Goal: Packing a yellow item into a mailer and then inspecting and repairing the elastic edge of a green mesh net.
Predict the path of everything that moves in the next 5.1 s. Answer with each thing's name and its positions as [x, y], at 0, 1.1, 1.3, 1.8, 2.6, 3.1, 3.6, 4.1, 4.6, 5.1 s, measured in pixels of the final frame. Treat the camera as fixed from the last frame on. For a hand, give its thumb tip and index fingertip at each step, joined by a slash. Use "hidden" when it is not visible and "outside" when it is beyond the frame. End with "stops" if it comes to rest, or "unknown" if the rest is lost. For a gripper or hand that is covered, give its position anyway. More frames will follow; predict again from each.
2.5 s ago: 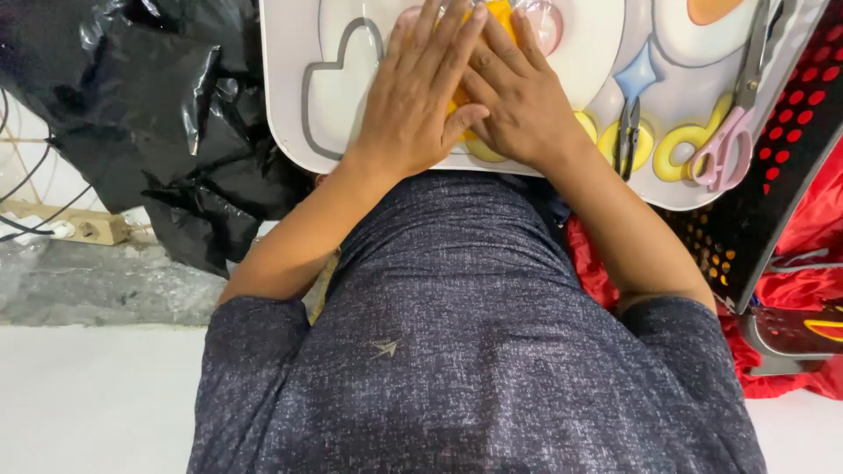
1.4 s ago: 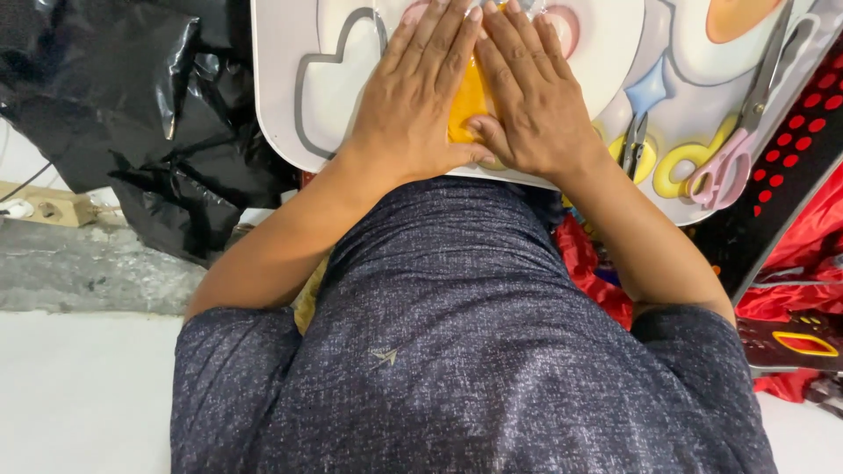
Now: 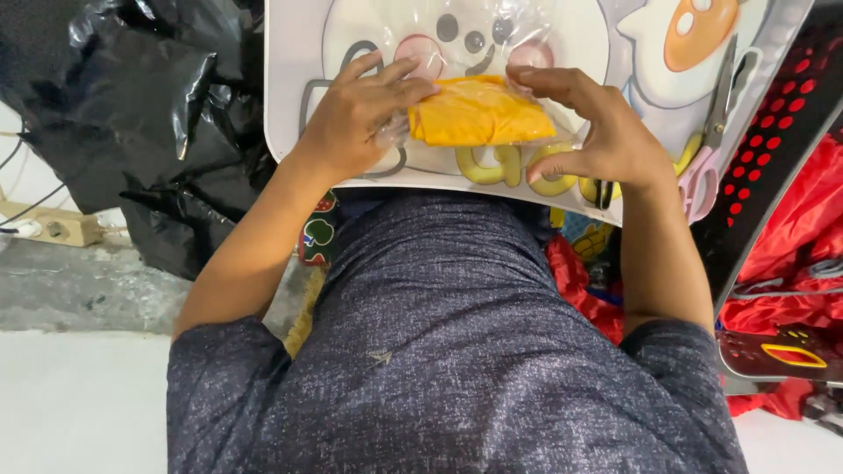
yellow item in clear plastic bag: [479, 112] [460, 42] [457, 41] [457, 43] [454, 34] [454, 32] [442, 34] [443, 28] [452, 28] [473, 69]
left hand: [401, 124]/[436, 86] [412, 40]/[398, 39] [401, 41]/[395, 42] [393, 40]/[367, 55] [457, 38]/outside [457, 39]/outside [449, 43]/outside [455, 45]/outside [474, 22]/outside [471, 13]/outside
right hand: [530, 187]/[526, 81] [542, 11]/[544, 28] [537, 15]/[550, 18] [552, 27]/[565, 9] [468, 45]/outside [468, 44]/outside [466, 47]/outside [478, 47]/outside [490, 29]/outside outside

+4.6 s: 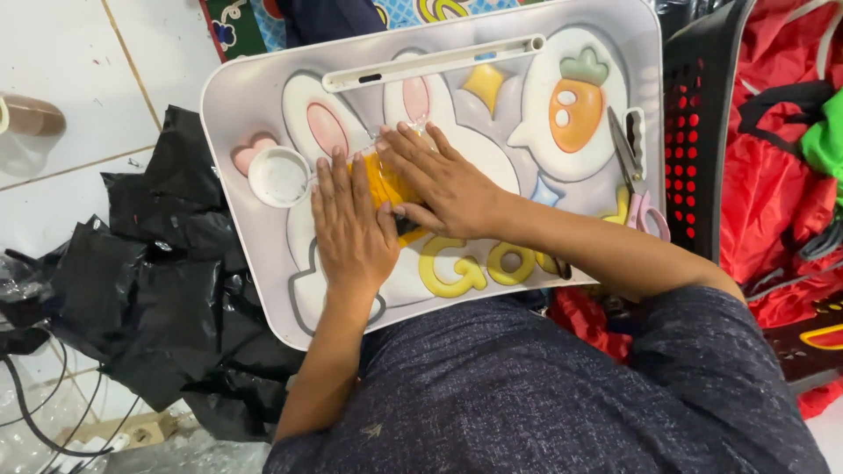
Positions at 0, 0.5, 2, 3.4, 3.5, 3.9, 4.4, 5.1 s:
yellow item in clear plastic bag: [386, 188] [416, 204] [416, 204] [416, 204] [416, 204] [416, 204] [411, 181] [446, 195]
black plastic mailer bag: hidden hidden hidden hidden hidden [286, 176] [217, 211] [249, 216]
left hand: [387, 202]/[359, 155] [387, 189]/[358, 140] [390, 207]/[359, 157] [391, 221]/[365, 172] [386, 229]/[328, 167] [293, 247]/[243, 213] [222, 249]/[182, 239] [254, 228]/[234, 221]
right hand: [398, 204]/[381, 144] outside [580, 35]/[599, 30] unknown

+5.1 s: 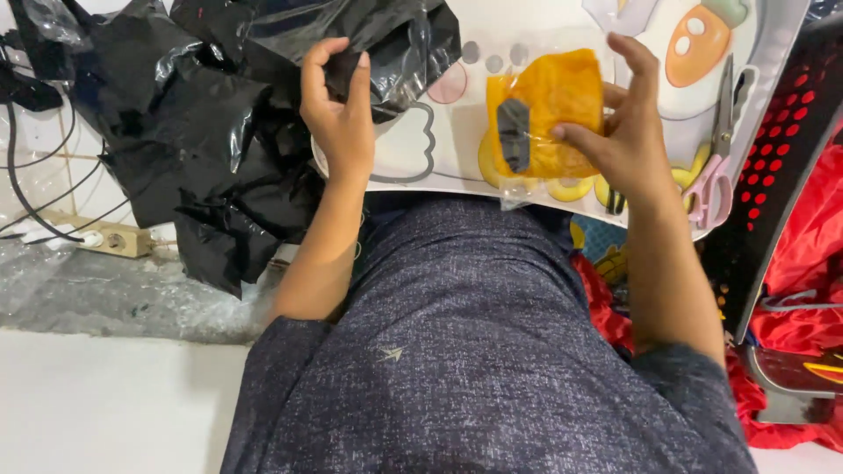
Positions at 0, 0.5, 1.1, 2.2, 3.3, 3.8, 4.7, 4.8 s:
yellow item in clear plastic bag: [545, 116] [500, 124] [505, 111] [513, 75] [505, 76] [495, 93] [564, 72] [561, 76]
black plastic mailer bag: [366, 46] [447, 31] [444, 44] [448, 53] [436, 52] [437, 51] [484, 61] [483, 65]
left hand: [365, 63]/[350, 45] [461, 88]/[458, 61] [470, 98]/[475, 75] [486, 121]/[450, 96] [458, 87]/[473, 68] [447, 94]/[455, 74] [479, 107]/[483, 87] [462, 90]/[465, 70]
right hand: [556, 135]/[611, 42] [522, 126]/[543, 82] [530, 106]/[532, 95] [512, 74]/[526, 48] [526, 90]/[533, 74] [512, 101]/[529, 73] [521, 92]/[531, 89] [516, 94]/[521, 92]

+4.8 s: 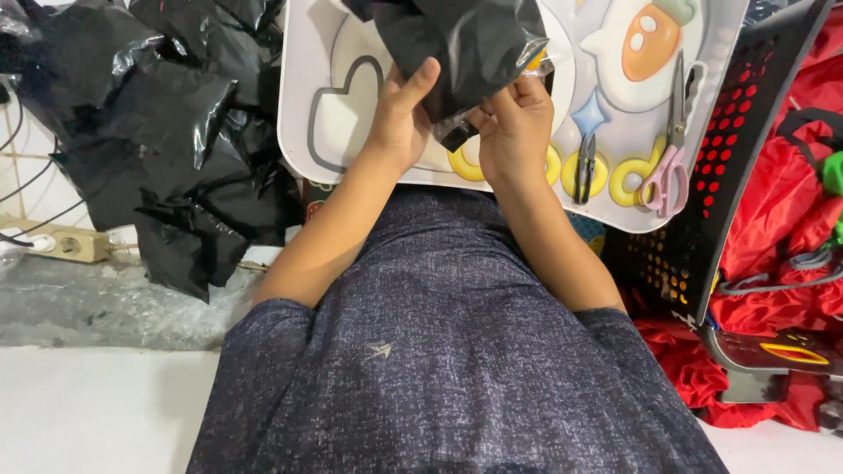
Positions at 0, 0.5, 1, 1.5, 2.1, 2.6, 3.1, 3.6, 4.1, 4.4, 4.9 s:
black plastic mailer bag: [458, 46] [473, 48] [494, 54] [497, 70] [502, 95] [457, 158] [395, 55] [482, 79] [470, 81] [474, 51] [466, 85]
left hand: [438, 71]/[441, 52] [469, 93]/[475, 78] [446, 100]/[442, 60] [471, 82]/[474, 57] [391, 69]/outside [418, 151]/[421, 99] [357, 54]/[329, 23] [423, 107]/[409, 63] [446, 119]/[444, 66] [456, 113]/[463, 55] [476, 105]/[460, 45]
right hand: [492, 77]/[497, 76] [508, 82]/[515, 70] [518, 85]/[527, 70] [545, 120]/[550, 113] [548, 155]/[548, 153] [543, 144]/[541, 146] [598, 108]/[633, 75] [526, 91]/[564, 36] [499, 109]/[499, 63] [461, 124]/[473, 63] [464, 109]/[468, 52]

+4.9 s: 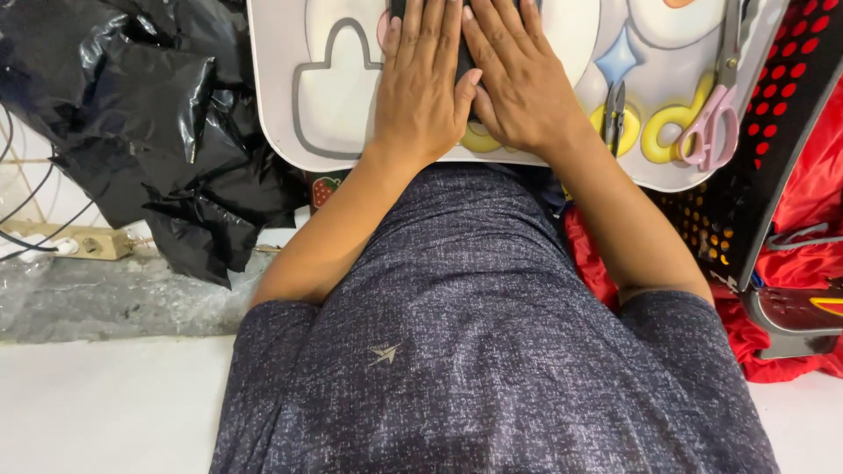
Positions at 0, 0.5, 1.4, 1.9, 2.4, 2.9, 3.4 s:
black plastic mailer bag: [465, 46] [465, 48] [468, 30] [476, 19] [491, 29] outside outside
left hand: [479, 68]/outside [467, 68]/outside [474, 70]/[456, 0] [471, 78]/[461, 8] [398, 82]/[429, 41] [413, 22]/[424, 10] outside
right hand: [464, 77]/[463, 6] [465, 85]/[467, 11] [466, 98]/[480, 14] [502, 148]/[496, 57] [539, 117]/[530, 48] [533, 101]/outside outside

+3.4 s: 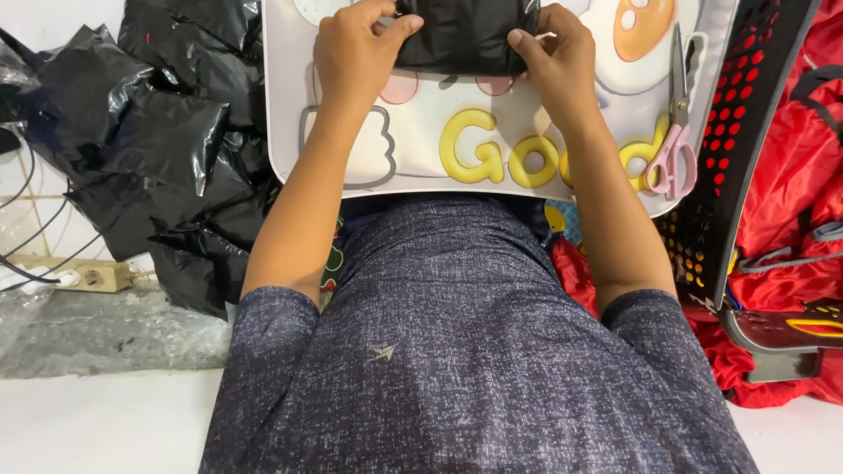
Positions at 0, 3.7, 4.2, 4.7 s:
black plastic mailer bag: [466, 32] [449, 50] [457, 53] [435, 51]
right hand: [516, 39]/[526, 35] [448, 50]/outside [444, 79]/[448, 16] [466, 78]/[463, 21]

